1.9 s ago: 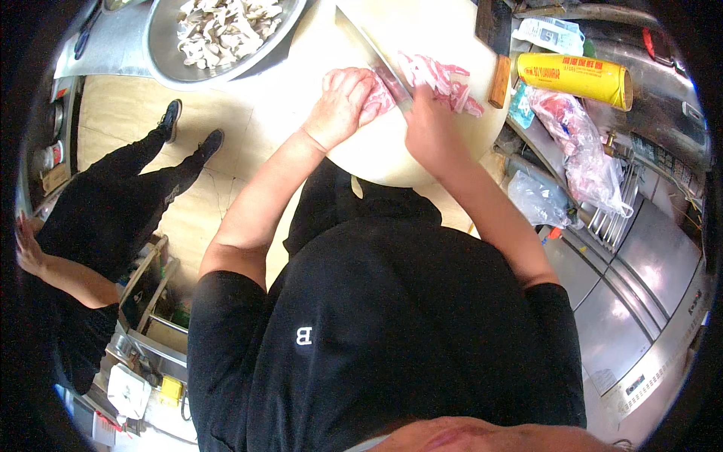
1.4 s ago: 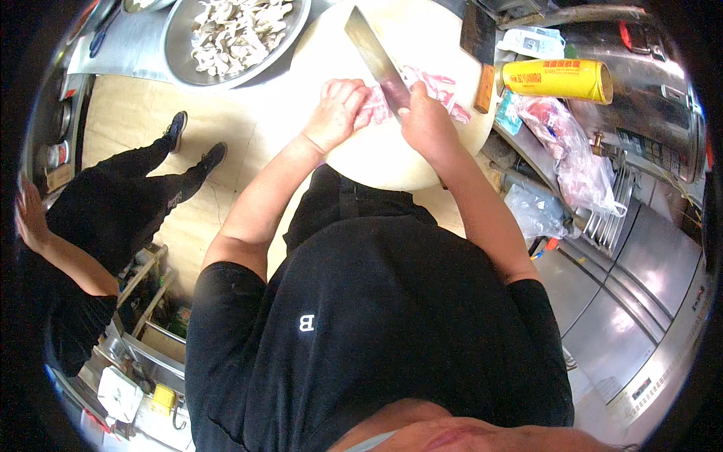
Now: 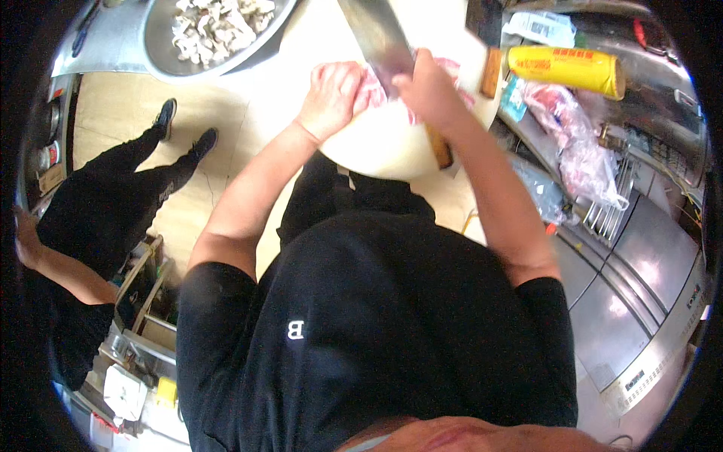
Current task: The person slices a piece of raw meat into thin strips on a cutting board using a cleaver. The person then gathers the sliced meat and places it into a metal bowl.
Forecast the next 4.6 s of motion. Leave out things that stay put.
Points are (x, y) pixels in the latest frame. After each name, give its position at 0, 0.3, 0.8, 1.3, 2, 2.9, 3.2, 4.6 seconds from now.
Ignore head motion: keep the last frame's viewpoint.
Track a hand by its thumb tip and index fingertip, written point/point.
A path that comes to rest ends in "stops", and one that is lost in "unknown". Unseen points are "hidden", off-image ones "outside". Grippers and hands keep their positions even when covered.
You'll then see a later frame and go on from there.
steel cleaver with wooden handle: (384, 47) (394, 77) (384, 61) (369, 48) (472, 53) (414, 76) (407, 79) (385, 75)
piece of raw pork belly: (365, 88) (369, 92) (370, 91) (359, 90) (362, 87) (335, 94) (357, 98) (354, 99)
left hand: (367, 95)/(363, 71) (367, 96)/(365, 73) (360, 93)/(363, 73) (356, 87)/(356, 71) (356, 97)/(351, 59) (332, 92)/(315, 70) (356, 100)/(350, 85) (355, 104)/(349, 77)
right hand: (395, 77)/(413, 60) (410, 122)/(425, 104) (407, 103)/(416, 88) (388, 93)/(401, 63) (472, 97)/(488, 76) (427, 129)/(440, 101) (426, 138)/(436, 110) (422, 128)/(422, 113)

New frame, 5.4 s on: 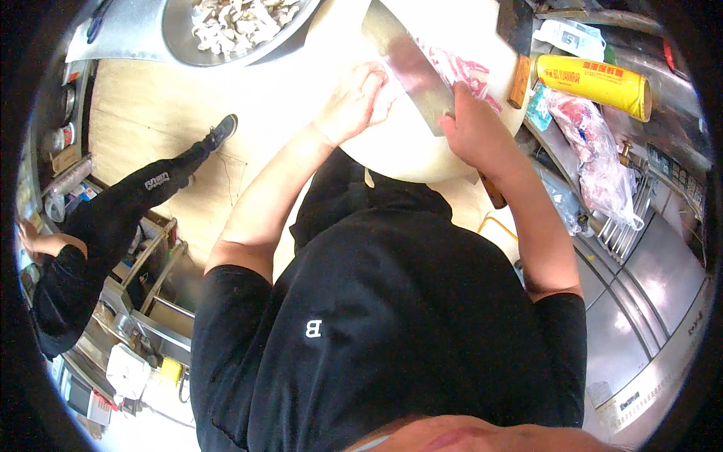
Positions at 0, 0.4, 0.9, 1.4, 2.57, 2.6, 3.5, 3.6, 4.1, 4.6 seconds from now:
steel cleaver with wooden handle: (413, 75) (402, 57) (406, 46) (428, 64) (433, 58) (433, 59) (423, 61) (418, 64) (432, 75) (442, 79)
piece of raw pork belly: (382, 93) (380, 92) (392, 96) (386, 98) (386, 98) (386, 98) (386, 98) (386, 98) (396, 98) (384, 77)
left hand: (386, 103)/(384, 79) (388, 103)/(388, 76) (394, 117)/(396, 93) (362, 122)/(353, 97) (314, 134)/(305, 121) (310, 135)/(300, 122) (328, 129)/(340, 103) (342, 124)/(367, 100) (385, 126)/(392, 101) (369, 57)/(368, 58)
right hand: (442, 118)/(454, 98) (422, 105)/(437, 93) (418, 92)/(436, 81) (443, 110)/(465, 92) (454, 108)/(474, 93) (454, 108)/(474, 93) (428, 108)/(443, 90) (422, 110)/(438, 91) (440, 135)/(455, 118) (443, 136)/(456, 125)

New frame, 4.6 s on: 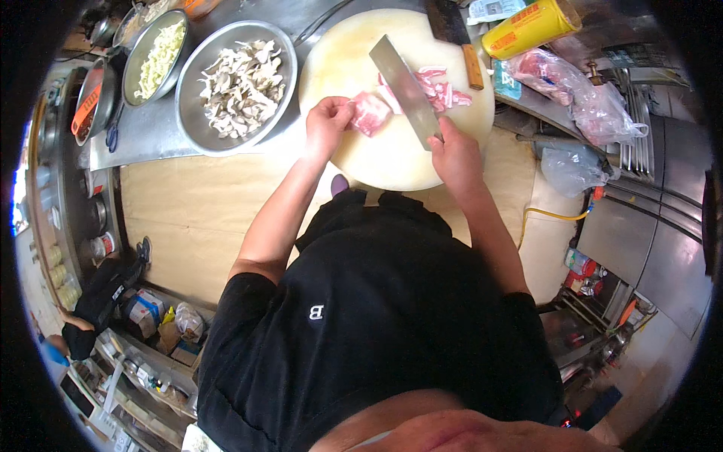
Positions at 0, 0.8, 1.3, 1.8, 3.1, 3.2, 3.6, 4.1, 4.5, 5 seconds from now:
steel cleaver with wooden handle: (409, 95) (379, 106) (379, 99) (383, 111) (373, 102) (365, 97) (374, 108) (378, 112) (371, 100) (385, 107)
piece of raw pork belly: (368, 114) (369, 124) (368, 124) (369, 121) (367, 127) (368, 125) (379, 141) (367, 128) stops
left hand: (351, 103)/(352, 105) (374, 141)/(371, 125) (373, 146)/(374, 126) (373, 140)/(373, 126) (374, 147)/(374, 127) (374, 149)/(374, 131) (379, 157)/(380, 142) (373, 140)/(374, 126) (371, 139)/(372, 128) (365, 139)/(364, 121)
right hand: (431, 139)/(436, 125) (413, 147)/(416, 144) (410, 137)/(418, 120) (409, 145)/(414, 132) (407, 140)/(415, 125) (398, 136)/(406, 124) (401, 145)/(406, 137) (408, 154)/(412, 143) (394, 137)/(402, 126) (409, 144)/(415, 128)

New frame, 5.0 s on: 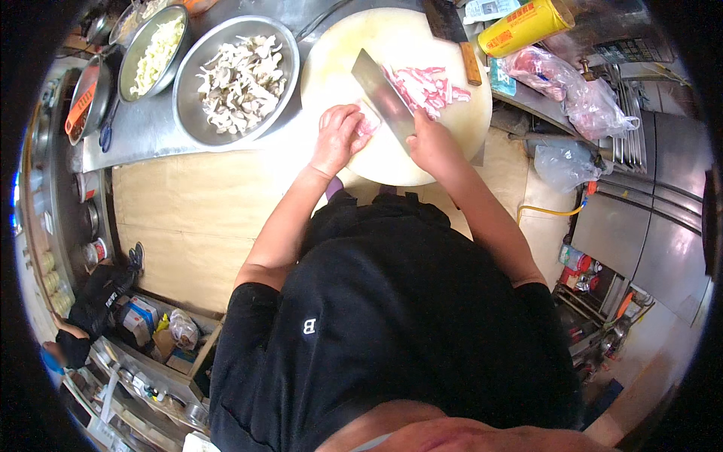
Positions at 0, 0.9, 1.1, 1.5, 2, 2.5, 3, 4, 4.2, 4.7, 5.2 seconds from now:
steel cleaver with wooden handle: (386, 102) (363, 94) (352, 86) (364, 96) (351, 76) (369, 80) (399, 77) (403, 94) (399, 97) (396, 99) (374, 92)
piece of raw pork belly: (364, 120) (366, 123) (365, 122) (367, 126) (368, 122) (364, 121) (365, 113) (349, 113) (349, 116) (350, 118) (355, 115)
left hand: (366, 135)/(365, 117) (369, 132)/(366, 119) (367, 135)/(366, 119) (368, 135)/(368, 120) (371, 135)/(372, 120) (374, 131)/(367, 113) (373, 123)/(353, 101) (340, 126)/(341, 106) (345, 136)/(336, 108) (342, 118)/(325, 123) (352, 135)/(345, 106)
right hand: (410, 138)/(416, 123) (393, 131)/(400, 115) (382, 120)/(389, 109) (391, 127)/(395, 107) (392, 117)/(391, 110) (398, 121)/(403, 97) (422, 122)/(432, 106) (424, 140)/(434, 127) (421, 143)/(431, 130) (420, 143)/(427, 128) (406, 136)/(410, 123)

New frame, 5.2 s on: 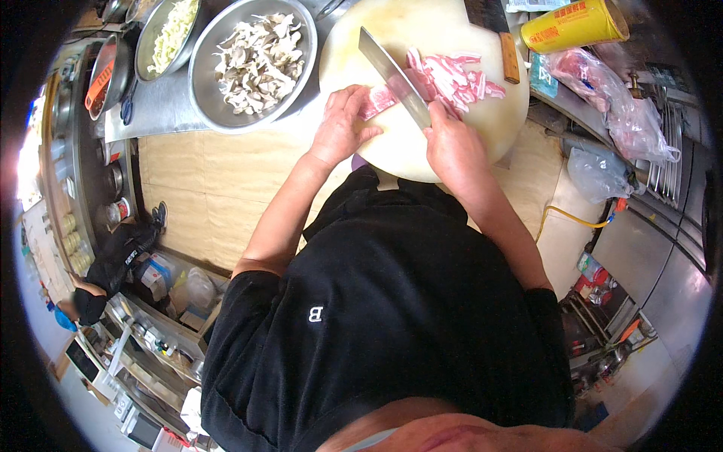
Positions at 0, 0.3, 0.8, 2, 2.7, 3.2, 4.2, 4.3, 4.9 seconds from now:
steel cleaver with wooden handle: (398, 81) (391, 82) (377, 56) (399, 81) (380, 51) (395, 65) (388, 80) (386, 78) (396, 72)
left hand: (373, 123)/(367, 92) (371, 119)/(364, 97) (376, 119)/(373, 103) (377, 115)/(375, 97) (378, 117)/(377, 99) (376, 117)/(377, 98) (379, 115)/(380, 97) (380, 116)/(381, 98) (377, 118)/(373, 96)
right hand: (428, 131)/(434, 118) (419, 129)/(429, 119) (405, 84)/(409, 72) (425, 124)/(435, 109) (402, 89)/(411, 71) (416, 106)/(429, 83) (411, 112)/(413, 85) (406, 113)/(414, 81) (421, 120)/(434, 96)

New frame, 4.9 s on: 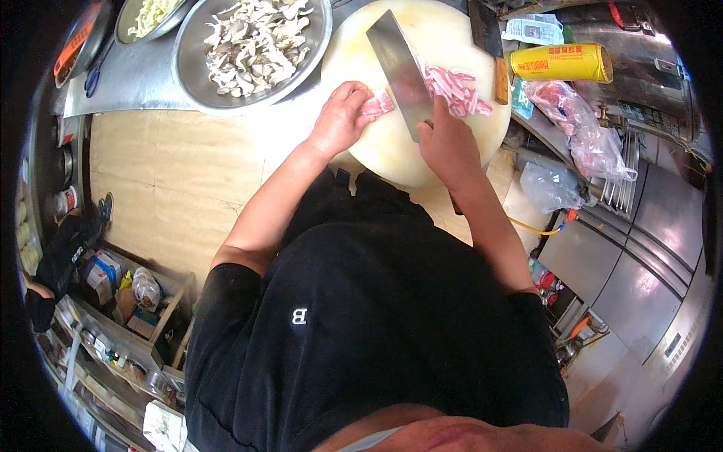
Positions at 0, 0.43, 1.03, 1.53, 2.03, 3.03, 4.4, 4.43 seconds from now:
steel cleaver with wooden handle: (402, 77) (387, 78) (379, 63) (395, 76) (384, 79) (388, 72) stops
left hand: (370, 119)/(370, 96) (373, 116)/(370, 97) (374, 118)/(370, 101) (371, 117)/(368, 97) (375, 119)/(370, 101) (382, 126)/(377, 111) (384, 122)/(378, 104) (384, 123)/(378, 104)
right hand: (419, 127)/(434, 106) (409, 120)/(419, 101) (401, 108)/(414, 87) (416, 123)/(427, 99) (408, 126)/(418, 109) (401, 116)/(414, 95) (403, 123)/(416, 106) (402, 120)/(415, 103)

